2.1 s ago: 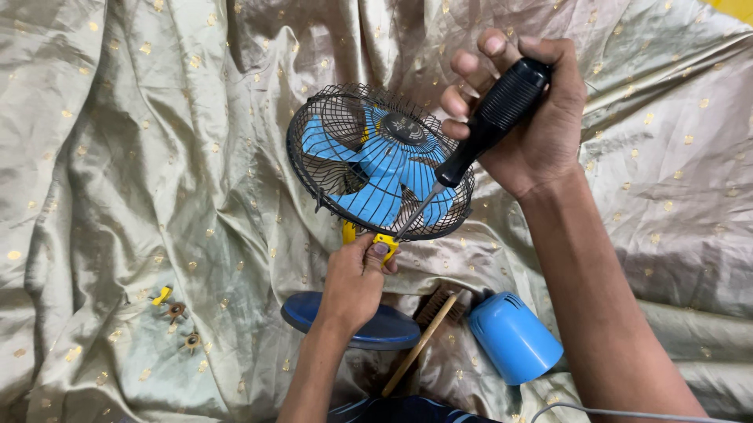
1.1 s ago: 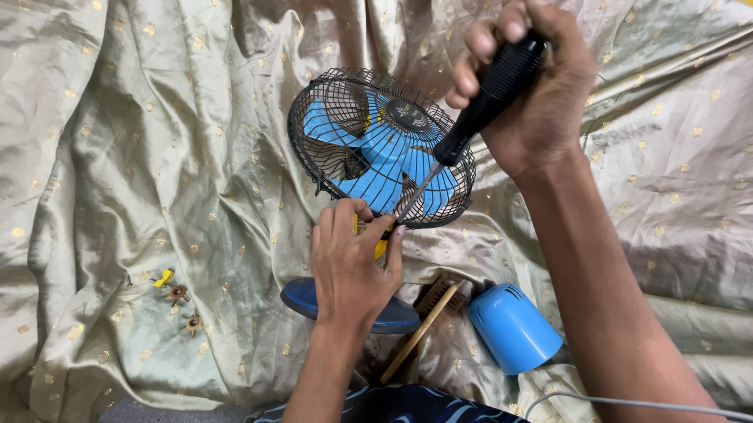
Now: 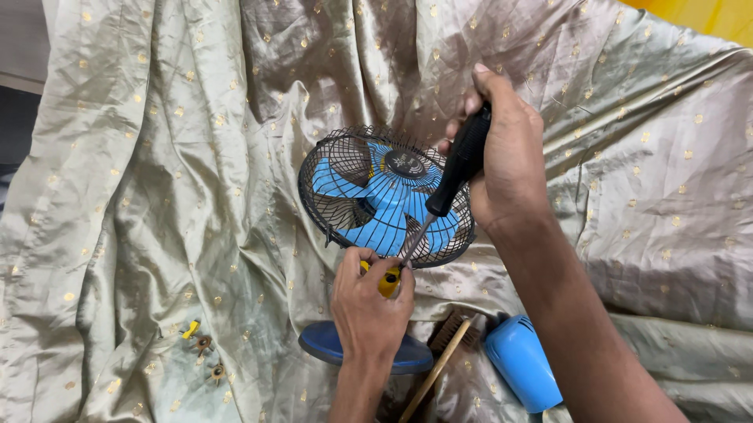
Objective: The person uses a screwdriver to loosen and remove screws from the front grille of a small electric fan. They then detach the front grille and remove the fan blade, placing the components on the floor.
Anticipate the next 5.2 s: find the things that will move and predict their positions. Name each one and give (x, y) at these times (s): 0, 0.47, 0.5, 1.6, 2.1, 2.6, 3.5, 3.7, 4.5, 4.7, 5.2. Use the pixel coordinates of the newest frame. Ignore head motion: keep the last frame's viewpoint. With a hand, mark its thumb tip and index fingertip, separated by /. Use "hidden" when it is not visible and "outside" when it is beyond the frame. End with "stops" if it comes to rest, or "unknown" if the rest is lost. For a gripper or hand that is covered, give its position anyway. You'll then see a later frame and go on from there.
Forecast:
right hand: (482, 65)/(473, 101) (493, 73)/(490, 115) (491, 72)/(495, 120) (502, 68)/(469, 95) (489, 87)/(474, 111) (490, 67)/(476, 107) (473, 71)/(481, 124) (492, 73)/(479, 110) (463, 94)/(455, 120) (482, 89)/(469, 99) (485, 57)/(497, 122)

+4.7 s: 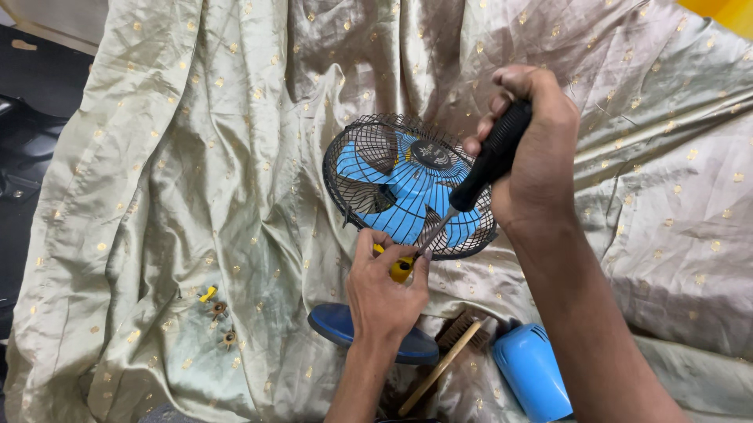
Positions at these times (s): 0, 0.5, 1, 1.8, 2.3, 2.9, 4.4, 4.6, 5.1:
right hand: (511, 77)/(497, 88) (516, 43)/(526, 110) (505, 52)/(488, 104) (526, 20)/(532, 108) (517, 75)/(509, 125) (511, 52)/(501, 106) (506, 52)/(490, 99) (498, 59)/(488, 100) (501, 60)/(491, 96)

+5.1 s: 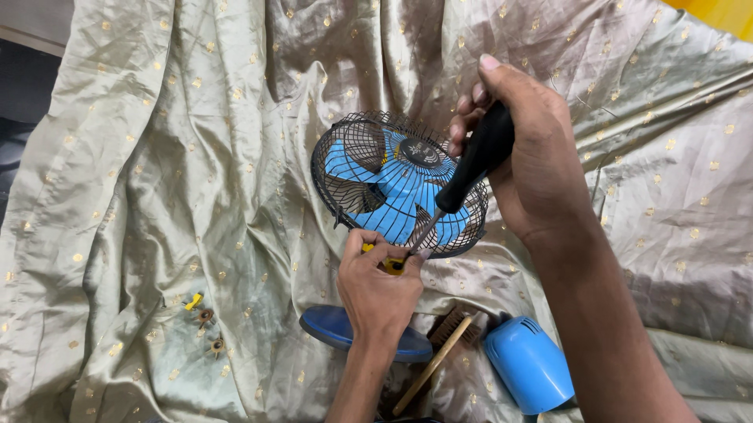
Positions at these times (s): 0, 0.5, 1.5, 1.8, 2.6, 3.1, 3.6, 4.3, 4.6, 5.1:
black-handled screwdriver: (467, 173) (475, 176) (518, 166) (538, 185) (398, 226) (417, 232) (596, 241) (544, 248) (537, 324) (532, 315)
small electric fan with blue blades and yellow stand: (397, 201) (400, 199) (403, 205) (414, 205) (448, 238) (448, 238) (448, 238) (475, 214) stops
black wire front grille: (409, 168) (409, 168) (410, 182) (421, 194) (311, 265) (311, 265) (311, 265) (514, 162) (529, 167) (546, 176)
small yellow plastic clamp: (386, 255) (397, 259) (393, 250) (388, 256) (239, 318) (211, 276) stops
left hand: (420, 253)/(405, 252) (421, 259)/(409, 247) (414, 246)/(405, 238) (410, 248)/(400, 238) (222, 312)/(218, 309) (251, 310)/(245, 292) (409, 255)/(410, 246) (490, 223)/(462, 214) (500, 222)/(467, 227) (494, 224)/(473, 232)
right hand: (496, 61)/(484, 98) (510, 52)/(502, 94) (619, 46)/(597, 94) (671, 96)/(643, 143) (438, 136)/(439, 168) (445, 146)/(444, 166) (611, 157)/(605, 174) (504, 248)/(528, 239) (512, 254)/(504, 258) (513, 241)/(507, 259)

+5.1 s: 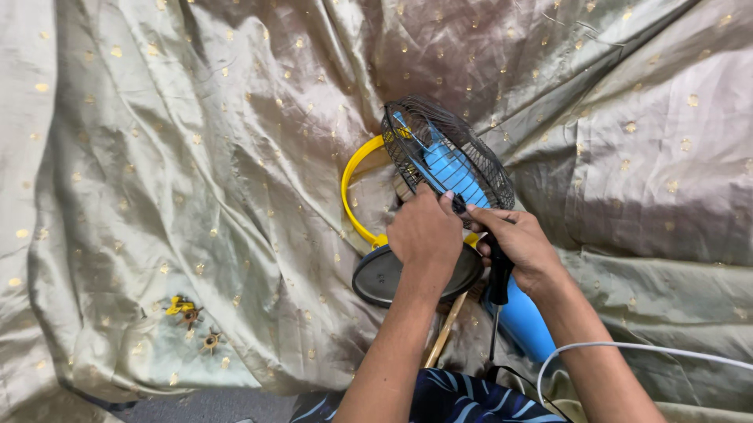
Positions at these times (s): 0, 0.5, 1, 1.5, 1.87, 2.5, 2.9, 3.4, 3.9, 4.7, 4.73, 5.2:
black-handled screwdriver: (499, 282) (476, 251) (469, 242) (458, 226) (520, 202) (495, 183) (462, 154) (437, 178) (437, 179) (439, 178) (438, 177) (466, 199)
small electric fan with blue blades and yellow stand: (438, 179) (429, 170) (424, 164) (419, 160) (427, 168) (407, 165) (394, 181) (387, 188) (390, 188) (390, 184) (390, 184) (384, 185)
black wire front grille: (465, 155) (458, 131) (435, 109) (423, 102) (451, 129) (425, 119) (406, 139) (403, 155) stops
left hand: (449, 195)/(430, 205) (444, 196)/(436, 206) (449, 195)/(391, 149) (439, 178)/(394, 152) (415, 134)/(408, 142) (409, 135)/(391, 137) (408, 175)/(397, 176) (311, 160)/(305, 147) (305, 165)/(309, 149) (311, 148)/(311, 133) (309, 150)/(310, 133) (280, 161)/(293, 146)
right hand: (471, 210)/(468, 228) (447, 195)/(434, 190) (449, 177)/(424, 178) (464, 137)/(418, 157) (483, 134)/(476, 120) (439, 153)/(447, 129) (413, 163)/(416, 134) (394, 209)/(397, 143) (393, 208)/(396, 143) (395, 209)/(393, 142) (395, 208)/(394, 143) (401, 229)/(383, 160)

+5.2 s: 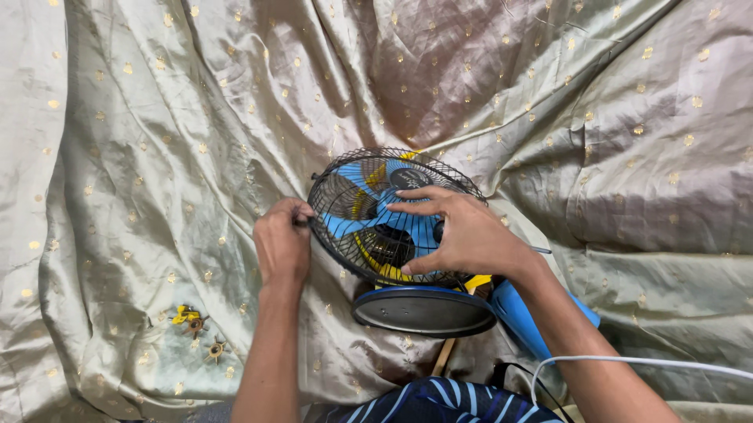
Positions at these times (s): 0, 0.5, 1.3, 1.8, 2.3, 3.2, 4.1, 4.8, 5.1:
black-handled screwdriver: (471, 237) (466, 239) (518, 219) (509, 213) (497, 224) (501, 227) (477, 234) (492, 253) (496, 244)
small electric fan with blue blades and yellow stand: (394, 226) (387, 226) (398, 223) (388, 176) (410, 164) (400, 193) (371, 225) (370, 237) (367, 234)
black wire front grille: (402, 200) (396, 203) (404, 200) (416, 166) (426, 183) (420, 204) (391, 226) (389, 238) (384, 235)
left hand: (292, 217)/(303, 201) (285, 194)/(282, 187) (339, 187)/(341, 209) (362, 157)/(346, 137) (380, 196)/(359, 102) (374, 213)/(342, 135) (348, 223)/(324, 172) (332, 226)/(313, 190) (323, 224)/(310, 191)
right hand: (409, 275)/(385, 207) (408, 280)/(385, 215) (493, 156)/(491, 168) (497, 128)/(472, 163) (518, 148)/(475, 169) (486, 177)/(475, 179) (457, 196)/(454, 200) (458, 210)/(455, 216) (459, 205)/(458, 201)

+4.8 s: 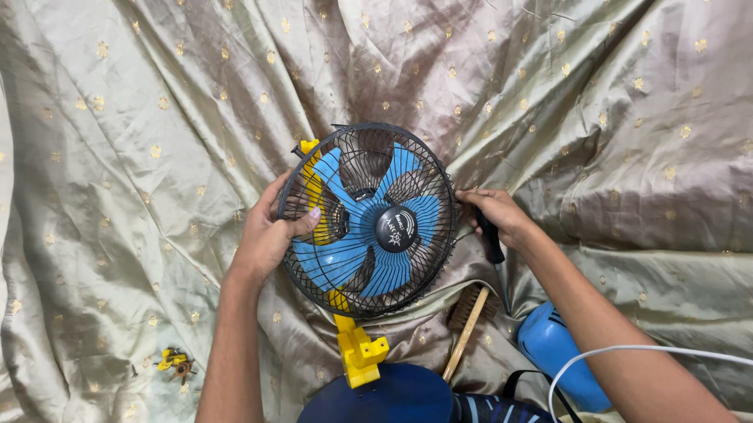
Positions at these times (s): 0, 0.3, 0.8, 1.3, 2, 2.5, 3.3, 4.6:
black-handled screwdriver: (491, 241) (496, 231) (405, 142) (392, 134) (395, 135) (402, 151) (422, 152) (493, 228)
small electric fan with blue blades and yellow stand: (360, 223) (357, 222) (343, 225) (336, 225) (339, 227) (339, 229) (344, 226) (366, 207)
black wire front grille: (381, 224) (376, 224) (363, 220) (361, 223) (362, 226) (361, 232) (364, 230) (389, 206)
left hand: (318, 215)/(297, 172) (307, 212)/(293, 173) (281, 203)/(258, 187) (291, 192)/(252, 184) (296, 196)/(258, 184) (297, 197)/(255, 182) (303, 191)/(254, 179) (359, 208)/(287, 184)
right hand: (457, 193)/(453, 199) (459, 189)/(457, 183) (337, 131)/(329, 114) (320, 147)/(307, 128) (328, 146)/(323, 134) (337, 139)/(333, 131) (382, 110)/(382, 72) (448, 176)/(456, 174)

